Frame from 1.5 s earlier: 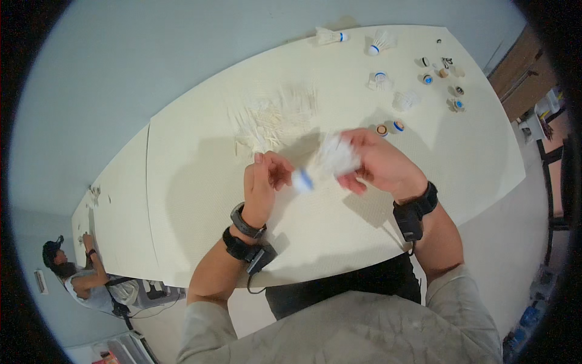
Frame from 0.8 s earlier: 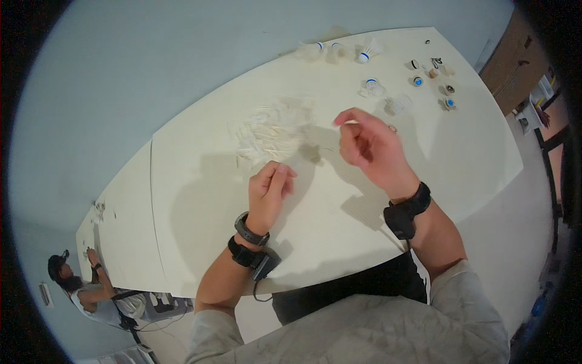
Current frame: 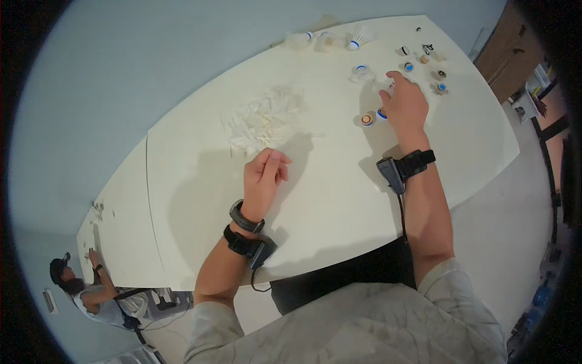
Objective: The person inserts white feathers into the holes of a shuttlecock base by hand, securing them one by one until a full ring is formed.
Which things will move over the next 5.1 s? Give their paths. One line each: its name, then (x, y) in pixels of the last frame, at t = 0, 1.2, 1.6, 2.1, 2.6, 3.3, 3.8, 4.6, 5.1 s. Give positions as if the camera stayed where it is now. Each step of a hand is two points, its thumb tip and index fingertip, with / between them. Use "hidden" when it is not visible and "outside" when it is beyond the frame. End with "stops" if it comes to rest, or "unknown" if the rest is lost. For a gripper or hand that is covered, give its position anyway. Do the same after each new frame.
white plastic shuttlecock frame: (392, 88) (288, 168) (279, 161) (285, 163) (290, 154) (291, 165) (292, 165) (306, 170) (304, 171)
white cork head with blue band: (383, 113) (383, 113) (383, 113) (383, 113) (383, 113) (373, 89) (369, 110) (305, 159) hidden
white cork head with blue band: (366, 119) (366, 119) (366, 119) (366, 119) (366, 119) (366, 119) (347, 127) (312, 143) (305, 162)
left hand: (277, 153)/(288, 164) (271, 142)/(301, 141) (253, 146)/(270, 136) (267, 150)/(285, 138) (271, 146)/(291, 134) (276, 148)/(299, 145) (278, 148)/(300, 145) (311, 174)/(317, 156) (310, 176)/(315, 161)
right hand: (384, 94)/(390, 76) (301, 161)/(298, 156) (297, 167)/(296, 163) (296, 160)/(293, 155) (303, 148)/(296, 136) (374, 95)/(373, 82) (370, 116)/(372, 107) (315, 156)/(309, 136) (314, 169)/(303, 158)

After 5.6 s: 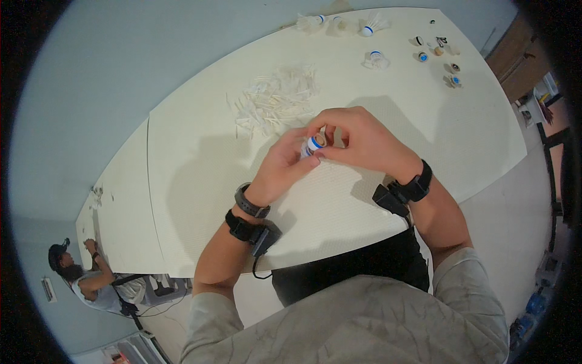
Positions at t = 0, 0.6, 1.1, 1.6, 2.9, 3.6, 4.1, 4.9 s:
white plastic shuttlecock frame: (310, 151) (297, 133) (293, 123) (297, 125) (306, 137) (294, 124) (306, 138) (299, 134)
white cork head with blue band: hidden hidden hidden hidden (305, 137) (294, 125) hidden hidden
white cork head with blue band: (316, 142) (323, 118) (307, 141) (316, 132) (306, 128) (317, 115) (291, 124) (305, 142)
left hand: (315, 158)/(317, 133) (294, 138)/(301, 118) (289, 136)/(291, 111) (289, 136)/(290, 112) (305, 144)/(307, 129) (287, 131)/(293, 119) (287, 137)/(280, 122) (295, 144)/(289, 137)
right hand: (323, 153)/(317, 137) (323, 129)/(316, 110) (310, 149)/(308, 115) (313, 143)/(311, 116) (318, 127)/(314, 98) (326, 114)/(327, 94) (314, 150)/(305, 115) (313, 150)/(302, 119)

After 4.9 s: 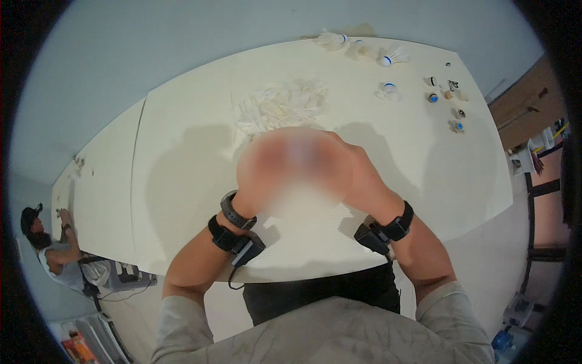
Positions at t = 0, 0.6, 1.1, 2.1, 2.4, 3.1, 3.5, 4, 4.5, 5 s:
white plastic shuttlecock frame: (300, 152) (296, 148) (298, 148) (282, 136) (258, 126) (268, 131) (267, 127) (265, 133) (277, 134) hidden
white cork head with blue band: hidden (310, 141) (310, 140) (268, 124) stops
white cork head with blue band: (305, 161) (313, 178) (301, 182) (294, 169) (326, 123) hidden hidden (394, 112) (367, 117) (367, 117)
left hand: (291, 160)/(288, 153) (296, 153)/(296, 144) (297, 155)/(297, 146) (279, 147)/(286, 141) (259, 133)/(266, 128) (271, 139)/(265, 131) (270, 135)/(261, 120) (280, 136)/(269, 134) (291, 141)/(277, 125) (312, 175)/(314, 150)
right hand: (311, 171)/(307, 139) (313, 160)/(317, 131) (319, 157)/(317, 129) (305, 170)/(304, 153) (351, 123)/(352, 112) (410, 114)/(417, 113) (413, 109)/(421, 110) (412, 116)/(412, 119) (415, 109)/(428, 96) (332, 177)/(332, 155)

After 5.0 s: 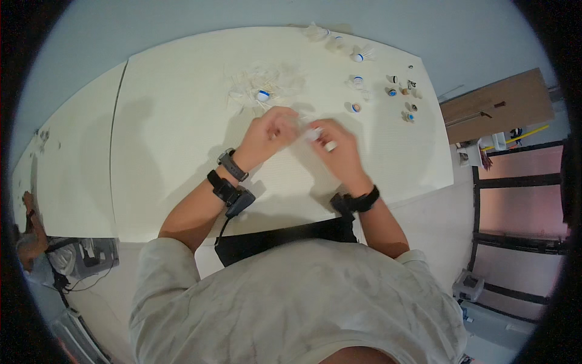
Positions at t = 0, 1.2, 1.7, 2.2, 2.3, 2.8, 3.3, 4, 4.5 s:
white cork head with blue band: (263, 96) (294, 128) (327, 110) (356, 94) stops
shuttlecock base with perforated plastic ring: (356, 83) (356, 83) (356, 83) (363, 80) (346, 95) (295, 129) (298, 132) (301, 136) (301, 141)
left hand: (293, 140)/(297, 120) (290, 136)/(293, 108) (291, 134)/(297, 124) (292, 140)/(298, 132) (295, 134)/(298, 122) (299, 139)/(300, 127) (299, 144)/(302, 127) (303, 149)/(302, 145) (301, 156)/(302, 142)
right hand: (309, 142)/(311, 126) (329, 131)/(335, 108) (356, 112)/(361, 105) (360, 86)/(359, 81) (357, 93)/(354, 86) (308, 139)/(304, 128) (304, 142)/(299, 135) (310, 147)/(304, 141) (306, 154)/(301, 148)

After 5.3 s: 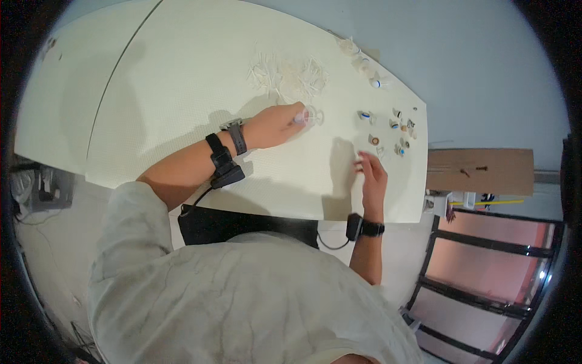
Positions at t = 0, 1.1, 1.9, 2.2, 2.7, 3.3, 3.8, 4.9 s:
shuttlecock base with perforated plastic ring: (309, 116) (69, 149) hidden hidden hidden hidden hidden hidden
left hand: (302, 127)/(299, 122) (73, 138)/(73, 141) (93, 286)/(96, 286) (84, 264)/(85, 263) (92, 141)/(93, 133) (100, 31)/(103, 30) unknown
right hand: (364, 158)/(359, 154) (403, 226)/(404, 222) (392, 274)/(390, 272) (394, 270)/(393, 267) (398, 251)/(398, 247) (404, 205)/(405, 199) (413, 111)/(411, 102) (542, 132)/(545, 123)

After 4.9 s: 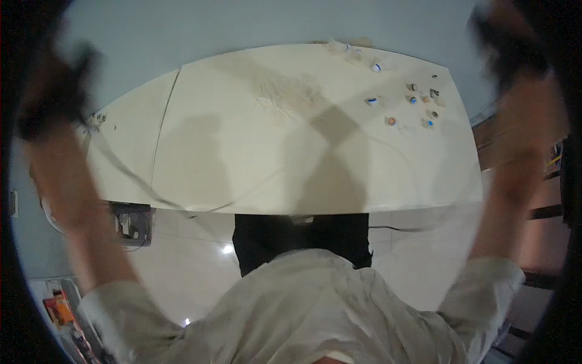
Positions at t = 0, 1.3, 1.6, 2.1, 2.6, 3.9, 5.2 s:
shuttlecock base with perforated plastic ring: hidden (327, 154) (324, 151) (304, 126) (303, 127) (304, 129) (318, 136)
left hand: outside/(115, 2) (345, 159)/(330, 159) (343, 156)/(334, 158) (323, 115)/(328, 125) (323, 121)/(324, 133) (324, 125)/(323, 129) (332, 138)/(330, 135)

